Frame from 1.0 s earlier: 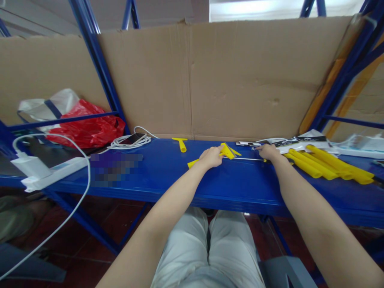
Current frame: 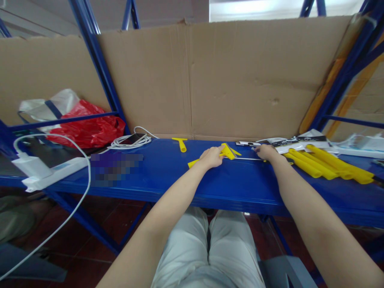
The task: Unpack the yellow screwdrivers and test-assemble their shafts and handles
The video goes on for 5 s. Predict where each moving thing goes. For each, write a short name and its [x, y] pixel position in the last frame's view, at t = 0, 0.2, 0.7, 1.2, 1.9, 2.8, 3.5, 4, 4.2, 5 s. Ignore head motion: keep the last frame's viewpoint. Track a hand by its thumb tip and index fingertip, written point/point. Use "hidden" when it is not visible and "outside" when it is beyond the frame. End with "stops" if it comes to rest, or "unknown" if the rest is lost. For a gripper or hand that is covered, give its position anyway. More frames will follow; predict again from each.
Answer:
right hand: [258, 153]/[253, 151] [258, 152]/[254, 153] [259, 152]/[257, 153] [248, 147]/[246, 148] [226, 147]/[229, 146] [225, 146]/[228, 147] [224, 145]/[227, 146] [224, 146]/[228, 143] stops

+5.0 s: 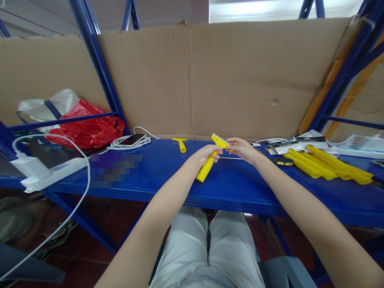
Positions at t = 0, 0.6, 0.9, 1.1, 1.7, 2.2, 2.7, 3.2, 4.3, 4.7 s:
yellow long-handled scraper: [209, 162] [210, 162] [209, 161] [209, 162] [202, 159] stops
black and yellow screwdriver: [267, 161] [267, 161] [267, 161] [267, 161] [267, 161] [265, 162] [255, 152] stops
left hand: [223, 150]/[222, 148] [223, 151]/[223, 148] [223, 151]/[223, 149] [223, 151]/[224, 148] [209, 150]/[209, 147] stops
right hand: [226, 147]/[227, 141] [225, 147]/[227, 142] [225, 147]/[228, 142] [225, 147]/[228, 142] [259, 158]/[262, 156] [269, 165]/[270, 162] [258, 155]/[258, 154] [258, 154]/[258, 152] stops

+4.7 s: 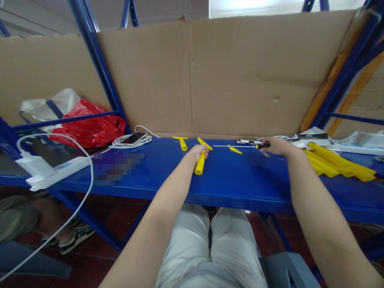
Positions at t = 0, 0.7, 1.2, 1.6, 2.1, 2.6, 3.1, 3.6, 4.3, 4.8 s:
black and yellow screwdriver: [257, 146] [257, 147] [257, 147] [257, 147] [257, 147] [257, 146] [251, 146] [247, 141] [245, 137] [243, 137]
right hand: [260, 150]/[259, 148] [260, 150]/[259, 148] [260, 150]/[260, 148] [259, 150]/[259, 147] [260, 150]/[259, 147] [260, 148]/[259, 145] [256, 150]/[256, 144] [255, 144]/[256, 139] [255, 129]/[259, 129] [259, 127]/[261, 128]

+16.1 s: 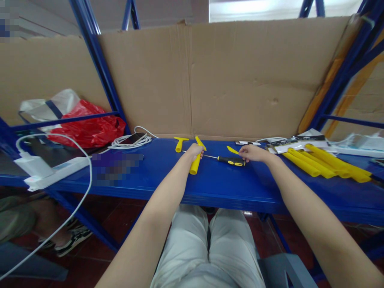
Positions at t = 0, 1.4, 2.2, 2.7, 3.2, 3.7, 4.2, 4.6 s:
yellow long-handled scraper: [197, 157] [205, 158] [205, 158] [205, 158] [206, 157] [209, 155] stops
left hand: [204, 149]/[205, 149] [214, 155]/[219, 147] [215, 156]/[220, 148] [216, 156]/[222, 148] [216, 156]/[222, 148] [218, 153]/[224, 145] stops
right hand: [236, 157]/[240, 156] [254, 147]/[249, 143] [250, 149]/[249, 149] [247, 152]/[245, 154] [243, 149]/[241, 151] [230, 147]/[230, 149] stops

